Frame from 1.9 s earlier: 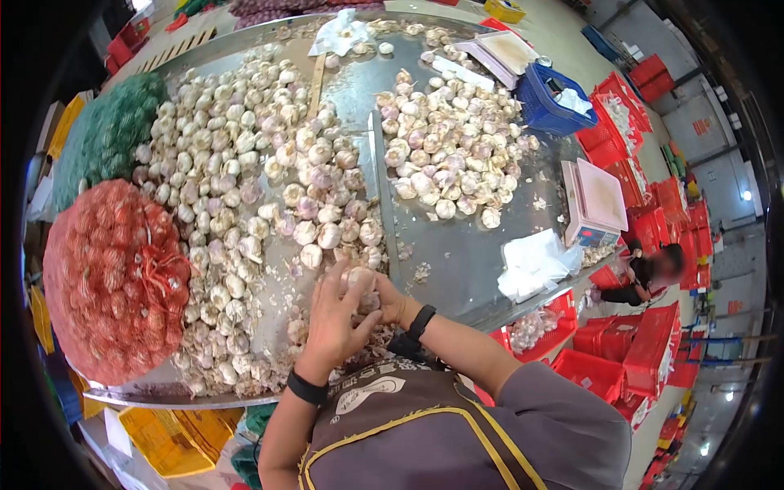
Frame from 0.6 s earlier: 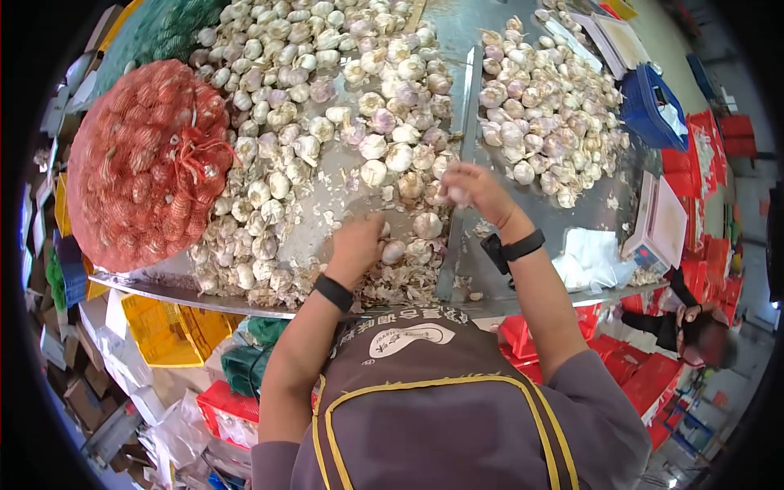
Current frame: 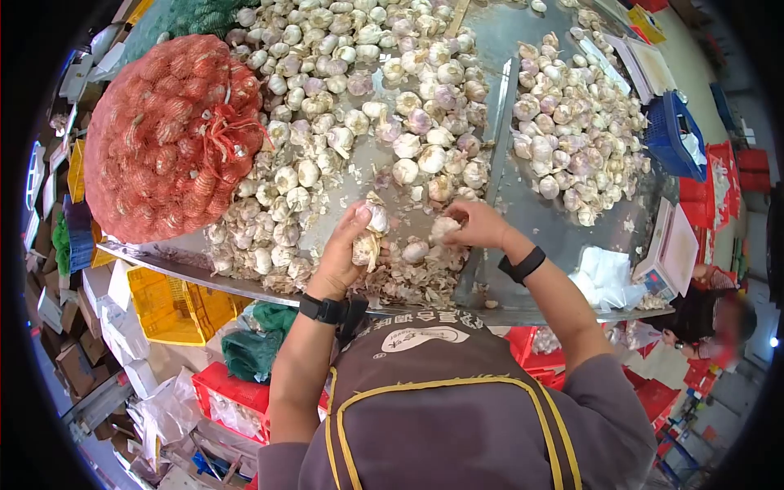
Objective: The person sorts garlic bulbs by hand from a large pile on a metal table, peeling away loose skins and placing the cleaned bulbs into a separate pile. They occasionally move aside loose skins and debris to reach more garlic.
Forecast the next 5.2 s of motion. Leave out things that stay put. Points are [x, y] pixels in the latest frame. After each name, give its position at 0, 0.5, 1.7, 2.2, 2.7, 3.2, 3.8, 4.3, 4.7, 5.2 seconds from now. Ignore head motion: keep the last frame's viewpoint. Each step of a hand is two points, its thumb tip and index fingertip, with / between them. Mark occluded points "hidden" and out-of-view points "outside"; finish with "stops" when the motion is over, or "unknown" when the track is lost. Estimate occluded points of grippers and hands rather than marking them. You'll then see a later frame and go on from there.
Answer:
tan garlic bulb: [445, 229] [513, 200] hidden hidden hidden hidden hidden hidden hidden hidden
pair of white garlic bulbs: [371, 233] [509, 180] hidden hidden hidden hidden hidden hidden hidden hidden
purple-streaked garlic bulb: [418, 122] [418, 122] [440, 105] [532, 138] hidden hidden hidden hidden hidden hidden
small purple garlic bulb: [388, 130] [388, 130] [389, 125] [530, 133] hidden hidden hidden hidden hidden hidden
handful of white garlic bulbs: hidden hidden hidden hidden [341, 154] [371, 136] [353, 155] [368, 158] [356, 163] [345, 187]
left hand: [363, 213]/[371, 202] [453, 200]/[451, 170] [402, 136]/[386, 120] [367, 126]/[359, 107] [340, 153]/[341, 143] [284, 137]/[268, 140] [292, 145]/[295, 132] [322, 156]/[320, 126] [360, 171]/[361, 162] [336, 192]/[331, 170]
right hand: [455, 240]/[448, 217] [532, 184]/[501, 170] [462, 117]/[420, 128] [554, 135]/[528, 114] [378, 102]/[376, 84] [355, 128]/[358, 121] [348, 158]/[351, 142] [363, 161]/[360, 145] [356, 169]/[353, 131] [374, 187]/[348, 202]

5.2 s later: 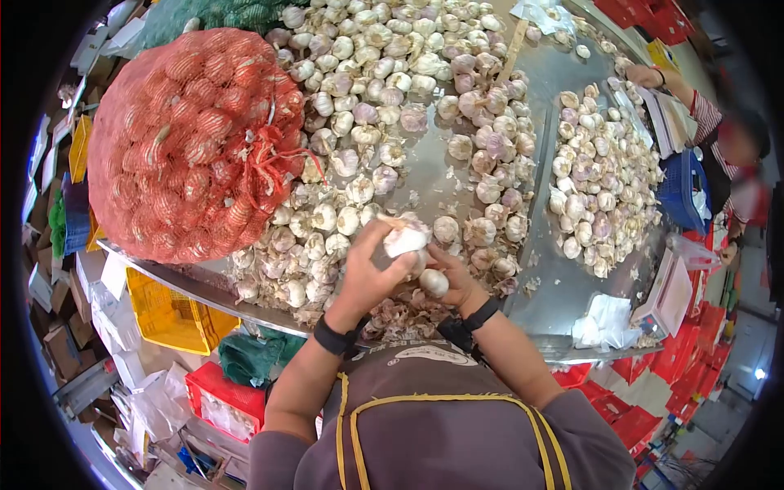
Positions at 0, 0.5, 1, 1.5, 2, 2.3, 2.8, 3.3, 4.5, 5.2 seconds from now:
handful of white garlic bulbs: [408, 243] [600, 198] hidden hidden hidden hidden hidden hidden hidden hidden
small garlic bulb: [434, 283] [146, 338] hidden hidden hidden hidden hidden hidden hidden hidden
handful of garlic bulbs: hidden hidden [388, 198] [362, 220] [450, 262] [613, 229] hidden hidden hidden hidden
handful of garlic bulbs: hidden hidden hidden hidden hidden [356, 183] [346, 183] [366, 196] hidden hidden
left hand: [410, 257]/[402, 230] [167, 332]/[168, 323] [328, 223]/[328, 205] [355, 233]/[344, 207] [436, 278]/[440, 241] [375, 188]/[345, 156] [347, 166]/[350, 161] [343, 186]/[349, 171] [232, 281]/[218, 262] [337, 141]/[332, 118]
right hand: [431, 241]/[400, 251] [615, 191]/[598, 169] [389, 200]/[377, 187] [366, 238]/[374, 210] [460, 231]/[426, 232] [619, 229]/[608, 200] [382, 150]/[381, 123] [394, 174]/[371, 184] [377, 112]/[374, 98] [376, 125]/[366, 101]

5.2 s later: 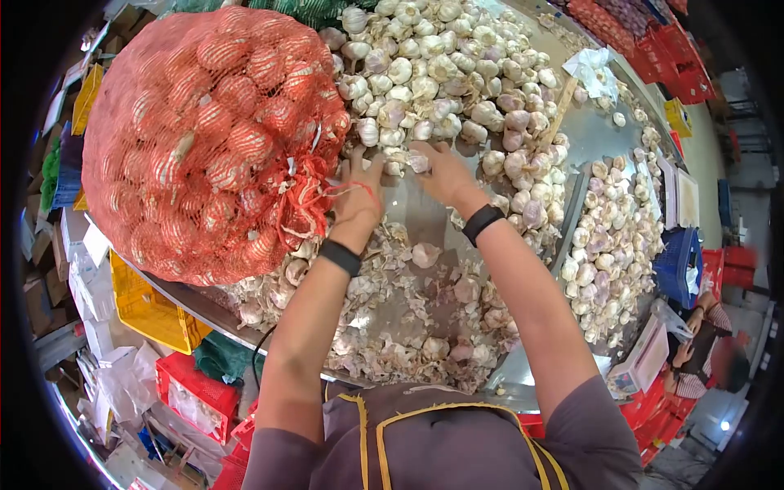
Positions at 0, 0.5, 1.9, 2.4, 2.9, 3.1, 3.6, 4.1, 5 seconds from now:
pair of purple garlic bulbs: [418, 160] [468, 222] hidden hidden hidden hidden hidden hidden hidden
white garlic bulb: [393, 162] [427, 173] hidden hidden hidden hidden hidden hidden hidden
white garlic bulb: hidden hidden [439, 264] [474, 287] [445, 363] [442, 381] [491, 387] hidden hidden
large cream garlic bulb: hidden [421, 258] [421, 258] [479, 264] [412, 276] [410, 282] [450, 325] hidden hidden
left hand: [380, 180]/[379, 154] [430, 182]/[422, 163] [442, 274]/[446, 252] [477, 299]/[476, 281] [459, 332]/[473, 325] [456, 352]/[472, 341] [512, 403]/[523, 390] [437, 359]/[443, 343] [469, 355]/[466, 349]
right hand: [423, 171]/[417, 142] [479, 202]/[452, 196] [586, 317]/[572, 297] [518, 310]/[523, 291] [495, 337]/[496, 318] [495, 321]/[500, 304] [498, 346]/[475, 348] [592, 341]/[587, 327] [521, 361]/[517, 349]

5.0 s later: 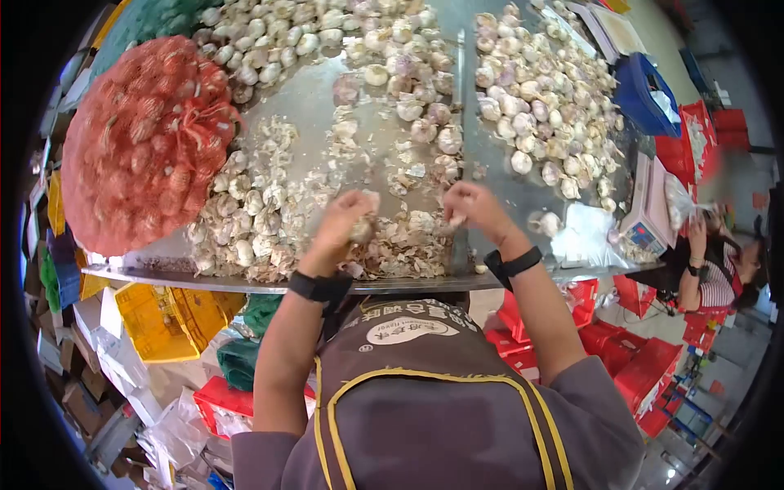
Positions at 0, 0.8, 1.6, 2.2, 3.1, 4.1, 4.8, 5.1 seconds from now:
handful of loose-skinned garlic bulbs: [363, 225] [305, 236] [328, 229] [521, 107] hidden hidden hidden hidden
handful of garlic bulbs: hidden hidden hidden hidden [307, 146] [276, 226] [516, 78] hidden
handful of garlic bulbs: hidden hidden hidden hidden hidden hidden [236, 232] [250, 208]
left hand: [374, 202]/[375, 202] [272, 201]/[309, 194] [309, 221]/[308, 205] [213, 228]/[204, 223] [230, 218]/[216, 213] [247, 234]/[247, 202] [162, 271]/[162, 262] [258, 212]/[244, 194]
right hand: [454, 200]/[445, 190] [386, 196]/[357, 220] [340, 183]/[305, 218] [548, 101]/[520, 86] [289, 137]/[289, 128] [302, 198]/[278, 218] [551, 86]/[507, 57] [408, 128]/[394, 107]

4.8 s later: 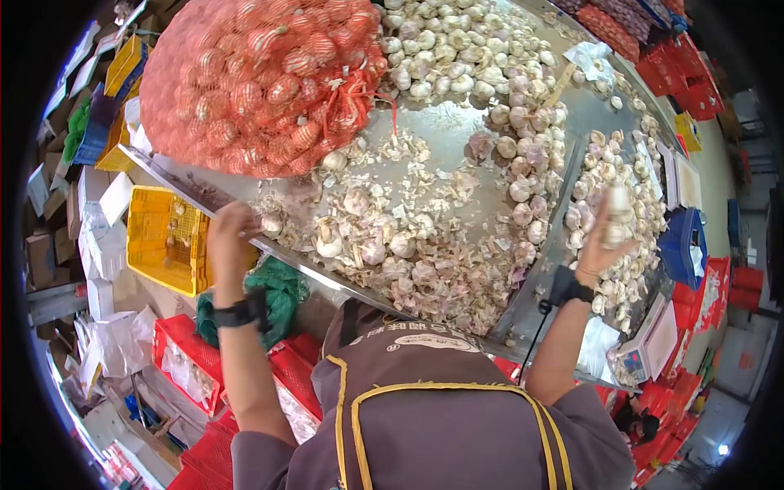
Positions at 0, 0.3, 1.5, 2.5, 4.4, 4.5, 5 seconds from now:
handful of garlic bulbs: [343, 220] [358, 204] [321, 242] [600, 262] hidden hidden hidden
heap of garlic bulbs: [453, 51] [453, 51] [453, 51] [453, 51] [453, 51] [463, 51] [455, 81]
left hand: [242, 213]/[244, 204] [362, 211]/[355, 186] [305, 219]/[338, 212] [388, 249]/[387, 231] outside outside [480, 31]/[472, 39]
right hand: [636, 234]/[619, 199] [531, 216]/[526, 193] [405, 209]/[383, 223] [617, 271]/[611, 237] [589, 101]/[594, 97] [553, 60]/[565, 56] [502, 58]/[506, 53]

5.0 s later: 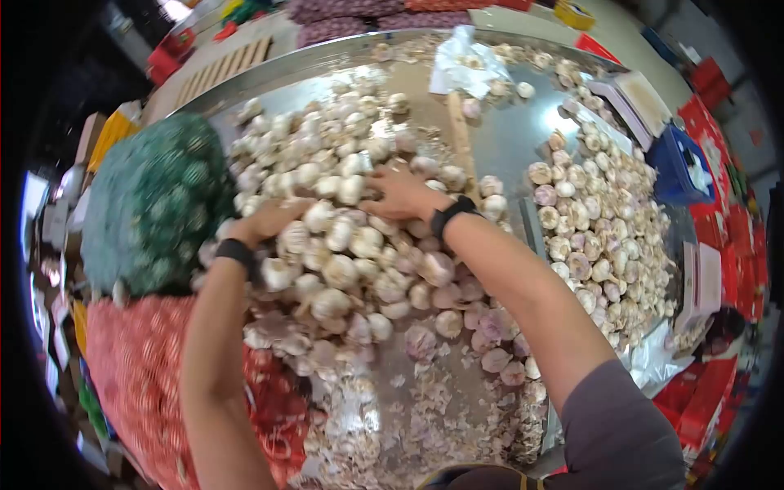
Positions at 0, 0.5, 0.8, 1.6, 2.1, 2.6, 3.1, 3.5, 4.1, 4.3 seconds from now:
heap of garlic bulbs: [343, 251] [397, 360] [403, 394] [404, 385] stops
handful of pinkish garlic bulbs: hidden hidden hidden [465, 446] [446, 453] [447, 470] [574, 431] hidden hidden hidden
pair of white garlic bulbs: hidden hidden hidden hidden hidden hidden hidden [388, 471] [409, 420] [374, 458]
pinkish garlic bulb: hidden hidden hidden hidden hidden hidden hidden hidden [490, 388] [442, 383]
left hand: [308, 202]/[314, 204] [377, 425]/[356, 400] [363, 467]/[343, 454] outside/[308, 484] [381, 477]/[360, 466] outside outside [395, 471]/[386, 460] [412, 431]/[396, 417] [375, 456]/[373, 440]
right hand: [363, 211]/[363, 185] [428, 398]/[419, 368] [465, 432]/[458, 414] [479, 440]/[456, 433] [435, 465]/[427, 442] [428, 469]/[417, 458] [590, 422]/[556, 416] [503, 403]/[493, 383] [478, 384]/[463, 375] [436, 378]/[416, 365]

